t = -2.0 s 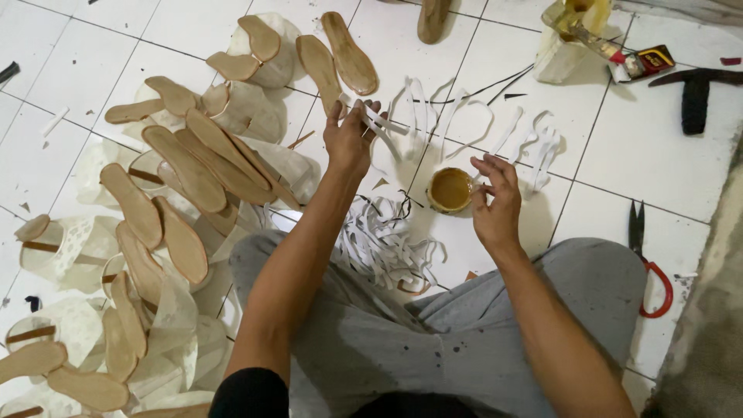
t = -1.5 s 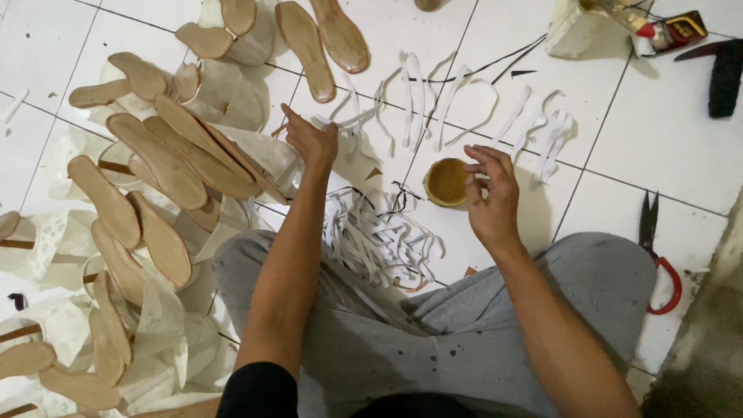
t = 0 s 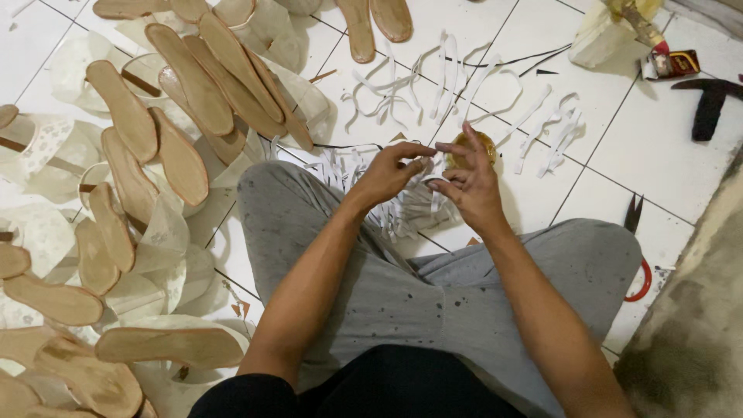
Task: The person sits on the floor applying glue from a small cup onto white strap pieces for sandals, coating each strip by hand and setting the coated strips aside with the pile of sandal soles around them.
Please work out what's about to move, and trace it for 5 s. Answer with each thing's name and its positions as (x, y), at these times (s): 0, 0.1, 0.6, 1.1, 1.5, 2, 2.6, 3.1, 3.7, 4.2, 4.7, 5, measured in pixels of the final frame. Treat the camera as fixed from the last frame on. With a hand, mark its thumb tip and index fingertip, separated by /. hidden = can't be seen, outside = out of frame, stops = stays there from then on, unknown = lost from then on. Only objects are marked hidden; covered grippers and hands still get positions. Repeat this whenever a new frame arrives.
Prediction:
white strap strips: (432, 168) (435, 164) (427, 159) (430, 163) (425, 159) (440, 173) (393, 141) (446, 172) (370, 142) (400, 146) (357, 134) (397, 145)
left hand: (426, 163)/(431, 153) (434, 169)/(440, 165) (414, 144)/(418, 138) (434, 166)/(434, 150) (423, 143)/(428, 146) (439, 163)/(439, 162) (389, 124)/(393, 126) (445, 179)/(445, 160) (356, 108)/(357, 101) (389, 117)/(394, 102) (350, 106)/(351, 94) (406, 137)/(409, 127)
right hand: (433, 184)/(465, 123) (438, 178)/(475, 119) (438, 179)/(466, 127) (440, 173)/(461, 129) (450, 167)/(472, 129) (446, 171)/(471, 128) (424, 199)/(427, 156) (452, 167)/(476, 127) (405, 219)/(414, 157) (402, 200)/(450, 131) (417, 224)/(404, 168) (426, 215)/(422, 164)

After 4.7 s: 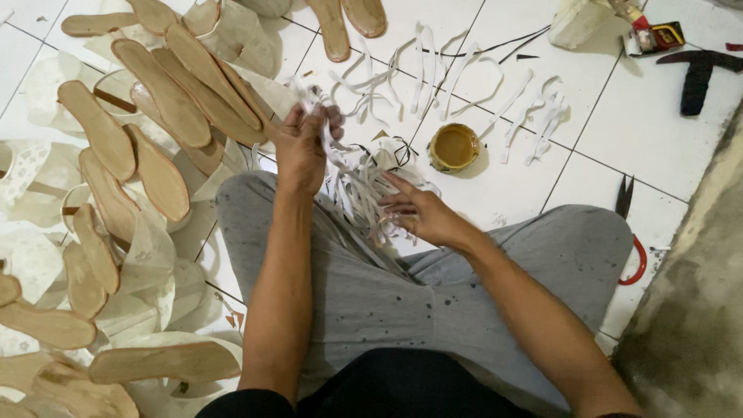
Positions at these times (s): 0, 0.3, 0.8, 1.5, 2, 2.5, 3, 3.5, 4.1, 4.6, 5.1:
white strap strips: (329, 137) (370, 146) (377, 145) (392, 155) (397, 153) (395, 157) (417, 172) (418, 177) (420, 178) (412, 178) (404, 166)
left hand: (318, 109)/(320, 97) (377, 137)/(381, 126) (382, 144)/(388, 129) (396, 154)/(402, 141) (400, 158)/(407, 142) (393, 168)/(396, 148) (419, 181)/(425, 171) (419, 165)/(430, 174) (423, 166)/(436, 168) (417, 166)/(423, 158) (407, 159)/(409, 149)
right hand: (396, 224)/(380, 168) (404, 215)/(396, 163) (419, 184)/(415, 147) (428, 164)/(431, 135) (436, 157)/(431, 134) (438, 154)/(449, 123) (429, 162)/(470, 112) (432, 162)/(469, 111) (436, 161)/(467, 113) (468, 149)/(463, 118) (477, 171)/(456, 167)

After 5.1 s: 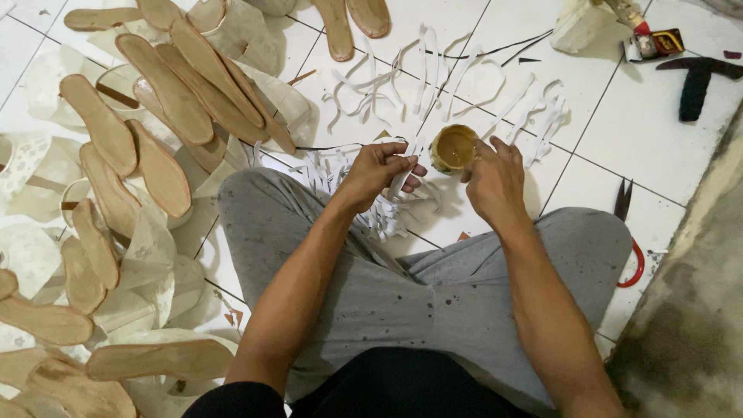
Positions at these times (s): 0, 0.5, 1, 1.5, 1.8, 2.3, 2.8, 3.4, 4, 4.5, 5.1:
white strap strips: (406, 166) (406, 171) (407, 152) (382, 153) (391, 142) (426, 164) (428, 166) (408, 164) (408, 161) (401, 163) (362, 138)
left hand: (410, 160)/(411, 150) (414, 165)/(419, 157) (410, 147)/(411, 127) (360, 121)/(340, 107) (347, 119)/(330, 108) (421, 163)/(427, 147) (428, 172)/(431, 169) (408, 153)/(411, 144) (411, 162)/(405, 126) (403, 152)/(392, 116) (357, 125)/(336, 98)
right hand: (479, 172)/(458, 168) (465, 166)/(419, 142) (427, 162)/(450, 117) (407, 181)/(429, 130) (432, 160)/(455, 122) (431, 168)/(448, 119) (438, 161)/(471, 115) (452, 165)/(419, 135) (457, 167)/(426, 131) (455, 163)/(418, 132) (469, 154)/(463, 122)

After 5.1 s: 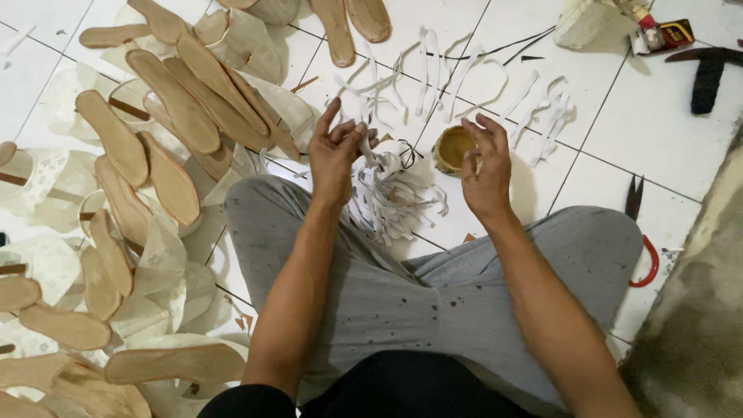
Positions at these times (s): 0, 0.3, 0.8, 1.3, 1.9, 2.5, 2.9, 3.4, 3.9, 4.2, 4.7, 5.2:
white strap strips: (365, 142) (327, 105) (363, 91) (360, 101) stops
white strap strips: hidden hidden hidden hidden hidden (426, 179) (414, 161) (422, 154) (410, 165) (437, 168) (423, 177) (416, 176)
left hand: (358, 129)/(338, 103) (322, 95)/(299, 70) (372, 72)/(343, 43) (347, 79)/(326, 57) (373, 156)/(353, 120) (423, 186)/(427, 157) (406, 164)/(411, 157) (402, 158)/(412, 163) (412, 166)/(423, 171) (433, 183)/(431, 171) (417, 168)/(422, 155) (411, 162)/(414, 161)
right hand: (472, 154)/(464, 123) (473, 150)/(469, 118) (472, 150)/(470, 118) (466, 155)/(461, 124) (423, 192)/(415, 150) (429, 180)/(457, 114) (429, 175)/(464, 113) (442, 171)/(463, 116) (436, 166)/(469, 123) (439, 162)/(501, 109) (435, 171)/(475, 116) (427, 175)/(463, 117)

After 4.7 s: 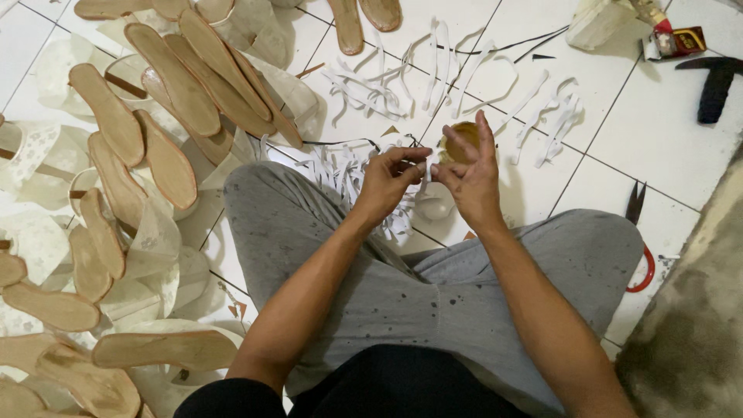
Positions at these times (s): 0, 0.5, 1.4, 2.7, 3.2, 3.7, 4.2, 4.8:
white strap strips: (427, 173) (420, 171) (414, 164) (413, 173) (407, 171) (411, 172) (396, 162) (377, 162)
left hand: (422, 164)/(427, 151) (417, 158)/(419, 157) (400, 145)/(408, 148) (419, 163)/(428, 163) (413, 158)/(422, 154) (415, 164)/(423, 153) (386, 135)/(383, 117) (345, 126)/(338, 108)
right hand: (440, 168)/(484, 114) (432, 171)/(472, 114) (429, 181)/(450, 116) (486, 161)/(468, 126) (469, 171)/(441, 145) (468, 160)/(427, 130) (397, 183)/(434, 127) (411, 175)/(423, 140)

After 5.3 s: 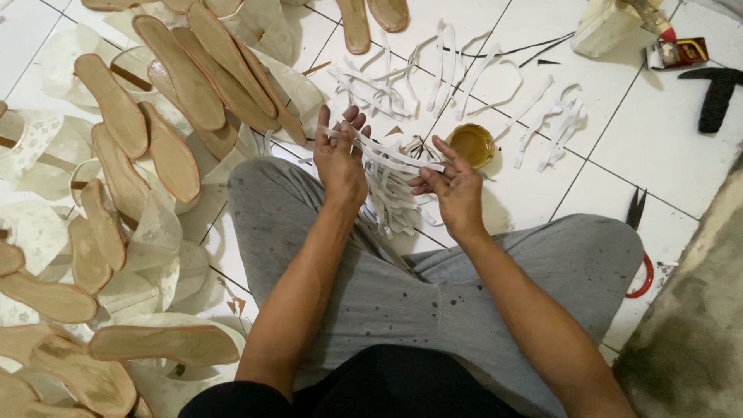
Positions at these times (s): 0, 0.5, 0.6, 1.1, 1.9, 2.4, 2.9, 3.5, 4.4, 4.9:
white strap strips: (389, 157) (431, 170) (431, 174) (441, 167) (433, 175) (426, 180) (416, 170) (420, 172) (419, 180) (557, 100)
left hand: (345, 125)/(327, 109) (405, 147)/(402, 110) (416, 154)/(424, 122) (434, 176)/(441, 159) (432, 174)/(443, 174) (432, 174)/(438, 173) (424, 167)/(430, 161) (424, 175)/(424, 158) (411, 147)/(397, 123) (406, 154)/(395, 127)
right hand: (423, 170)/(434, 137) (434, 176)/(444, 125) (434, 177)/(441, 127) (444, 176)/(464, 118) (442, 165)/(476, 118) (471, 154)/(481, 117) (485, 165)/(467, 151) (472, 171)/(431, 143) (416, 189)/(443, 128) (563, 110)/(609, 52)

